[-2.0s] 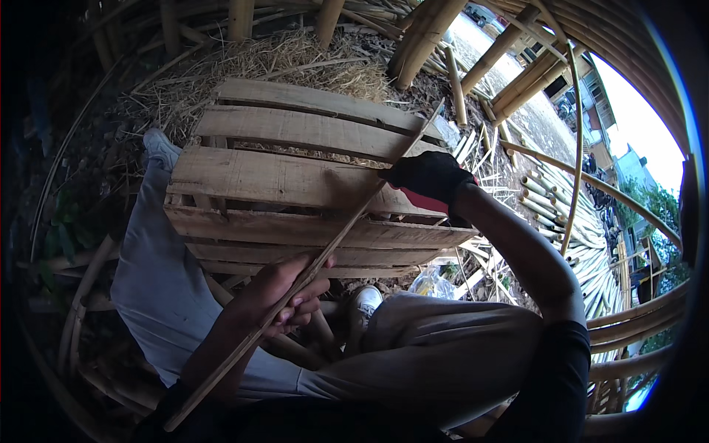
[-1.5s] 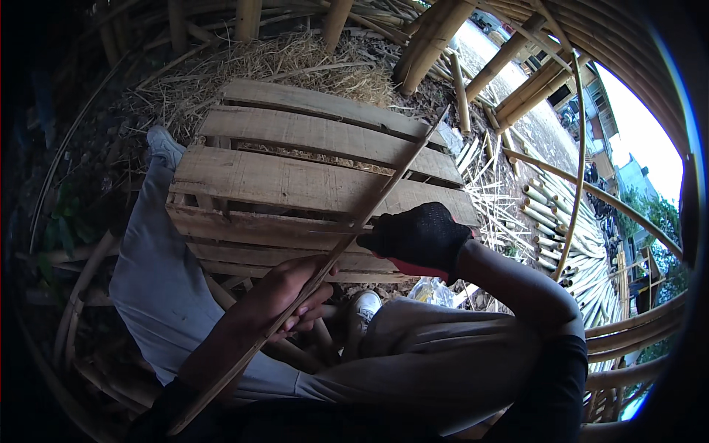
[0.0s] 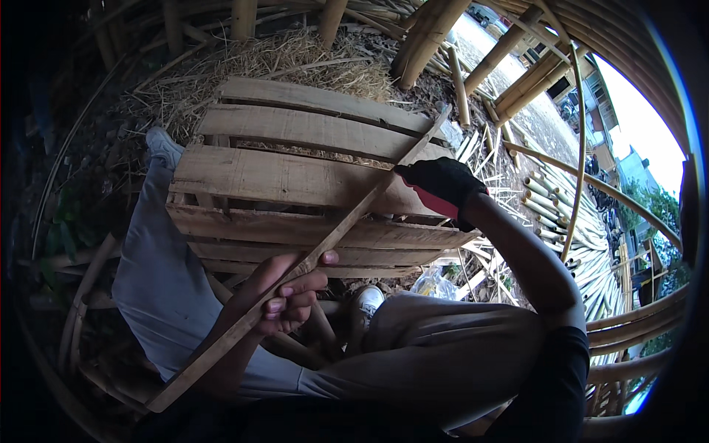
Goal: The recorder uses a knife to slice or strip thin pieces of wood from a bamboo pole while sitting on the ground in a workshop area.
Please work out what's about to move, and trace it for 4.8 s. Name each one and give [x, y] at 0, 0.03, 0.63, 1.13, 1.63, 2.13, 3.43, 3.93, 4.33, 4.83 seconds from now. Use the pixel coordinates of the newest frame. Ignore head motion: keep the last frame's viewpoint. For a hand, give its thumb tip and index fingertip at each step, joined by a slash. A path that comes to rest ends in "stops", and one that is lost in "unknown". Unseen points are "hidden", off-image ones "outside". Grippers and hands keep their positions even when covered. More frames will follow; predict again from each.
long flat bamboo strip: [333, 239] [335, 236] [340, 228] [327, 224] [331, 234] [333, 243] [321, 229] [324, 233] [326, 232] [330, 233]
small knife: [390, 168] [391, 168] [374, 177] [357, 185] [349, 212] [372, 182] [334, 212] [389, 154] [395, 150] [399, 148]
left hand: [309, 256]/[325, 258] [308, 254]/[324, 257] [314, 236]/[351, 244] [303, 232]/[329, 239] [313, 243]/[336, 252] [321, 241]/[341, 253] [297, 228]/[323, 241] [303, 232]/[324, 246] [311, 240]/[329, 247] [313, 245]/[329, 248]
right hand: [401, 179]/[398, 173] [401, 180]/[398, 174] [387, 197]/[391, 191] [376, 204]/[378, 197] [365, 203]/[368, 215] [387, 173]/[396, 184] [364, 224]/[359, 215] [397, 154]/[406, 187] [404, 157]/[415, 182] [414, 136]/[420, 164]

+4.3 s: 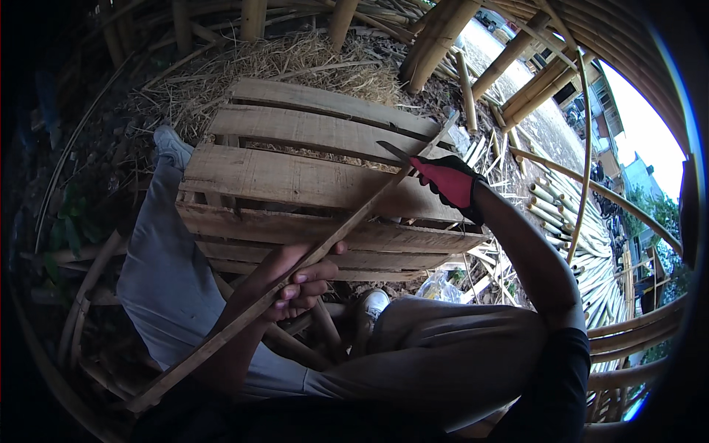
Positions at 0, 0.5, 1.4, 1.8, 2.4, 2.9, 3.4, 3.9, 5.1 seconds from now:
small knife: [404, 157] [408, 155] [389, 166] [401, 160] [389, 169] [392, 167] [400, 161] [387, 170] [372, 183]
right hand: [413, 164]/[423, 189] [423, 143]/[428, 171] [411, 151]/[421, 176] [418, 149]/[425, 176] [412, 155]/[422, 178] [415, 151]/[425, 175] [419, 145]/[428, 168] [410, 150]/[420, 172] [400, 164]/[407, 194]

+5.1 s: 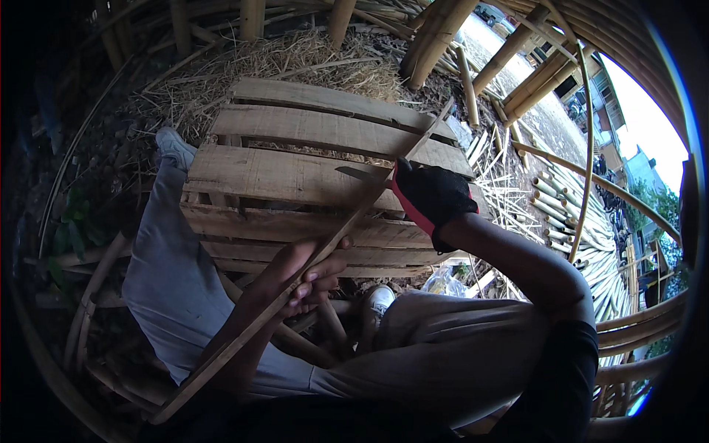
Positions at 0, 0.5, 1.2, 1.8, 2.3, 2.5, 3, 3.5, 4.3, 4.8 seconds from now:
long flat bamboo strip: [341, 234] [350, 207] [358, 215] [359, 204] [363, 209] [360, 206] [363, 204] stops
small knife: [373, 179] [398, 159] [375, 186] [392, 165] [385, 178] [363, 191] [367, 189] [366, 183] [369, 178] [375, 176]
left hand: [326, 239]/[347, 247] [302, 231]/[328, 243] [312, 238]/[339, 249] [304, 244]/[330, 252] [311, 250]/[332, 259] [313, 256]/[335, 259] [316, 251]/[339, 255] [322, 245]/[346, 253] [321, 239]/[344, 251] [320, 239]/[346, 250]
right hand: [400, 160]/[409, 190] [412, 151]/[420, 181] [399, 185]/[411, 212] [408, 172]/[405, 186] [401, 178]/[413, 204] [386, 189]/[400, 221] [387, 179]/[393, 220] [393, 201]/[393, 195] [391, 196]/[381, 192] [392, 185]/[391, 201]

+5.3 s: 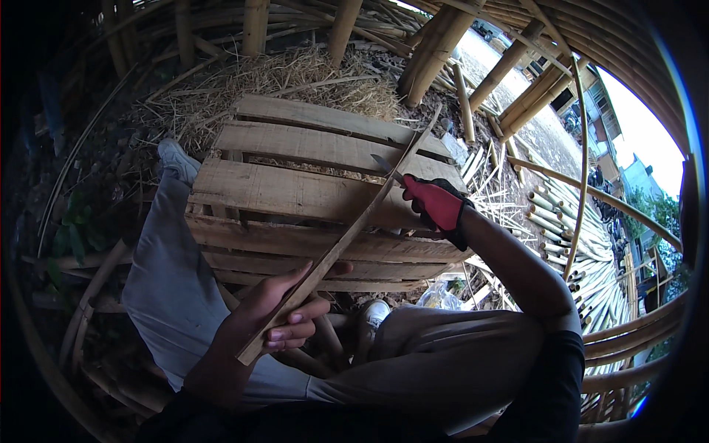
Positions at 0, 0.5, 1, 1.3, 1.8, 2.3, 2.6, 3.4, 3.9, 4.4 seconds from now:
small knife: [395, 175] [369, 193] [347, 221] [345, 223] [371, 174] [364, 173] [366, 172] [394, 159] [369, 181] [368, 181]
left hand: [308, 263]/[347, 276] [328, 272]/[349, 257] [326, 263]/[346, 256] [328, 265]/[349, 256] [330, 257]/[357, 257] [341, 256]/[363, 263] [339, 255]/[361, 261] [332, 252]/[343, 267] [317, 255]/[331, 266] [315, 258]/[330, 264]
right hand: [405, 183]/[404, 200] [385, 181]/[393, 209] [409, 270]/[422, 274] [371, 228]/[371, 246] [384, 174]/[389, 215] [384, 173]/[390, 169] [382, 170]/[392, 168] [406, 161]/[416, 190] [384, 171]/[401, 199] [381, 172]/[393, 202]

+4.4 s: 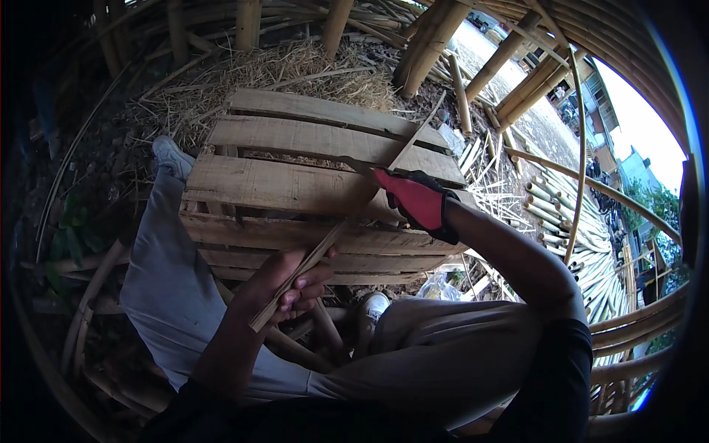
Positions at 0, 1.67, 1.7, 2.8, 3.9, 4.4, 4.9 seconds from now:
small knife: [369, 172] [372, 166] [385, 159] [359, 181] [361, 187] [346, 204] [346, 210]
right hand: [381, 162]/[394, 193] [376, 169]/[392, 198] [385, 163]/[399, 192] [363, 180]/[389, 212] [369, 195]/[388, 227] [358, 202]/[375, 224] [364, 207]/[379, 233]

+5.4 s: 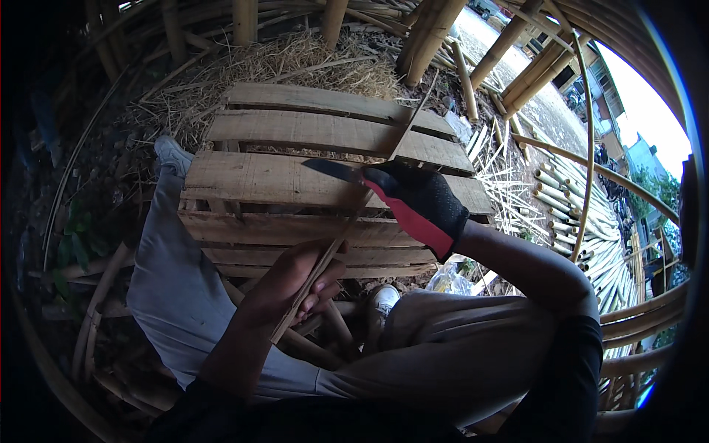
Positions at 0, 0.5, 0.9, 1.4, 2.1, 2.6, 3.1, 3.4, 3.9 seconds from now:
long flat bamboo strip: [371, 190] [386, 178] [382, 169] [384, 175] [379, 175] [381, 171] [384, 169] [385, 168] [382, 163]
small knife: [349, 174] [350, 178] [387, 150] [384, 159] [364, 175] [369, 170] [381, 153] [362, 177] [379, 151]
left hand: [329, 246]/[347, 253] [338, 255]/[358, 271] [328, 243]/[345, 253] [331, 246]/[342, 253] [328, 244]/[338, 250] stops
right hand: [374, 184]/[367, 178] [373, 192]/[364, 181] [405, 159]/[404, 161] [396, 164]/[407, 183] [380, 169]/[398, 200] [392, 156]/[407, 191] [380, 162]/[402, 199] [381, 170]/[390, 196] [379, 168]/[389, 198]

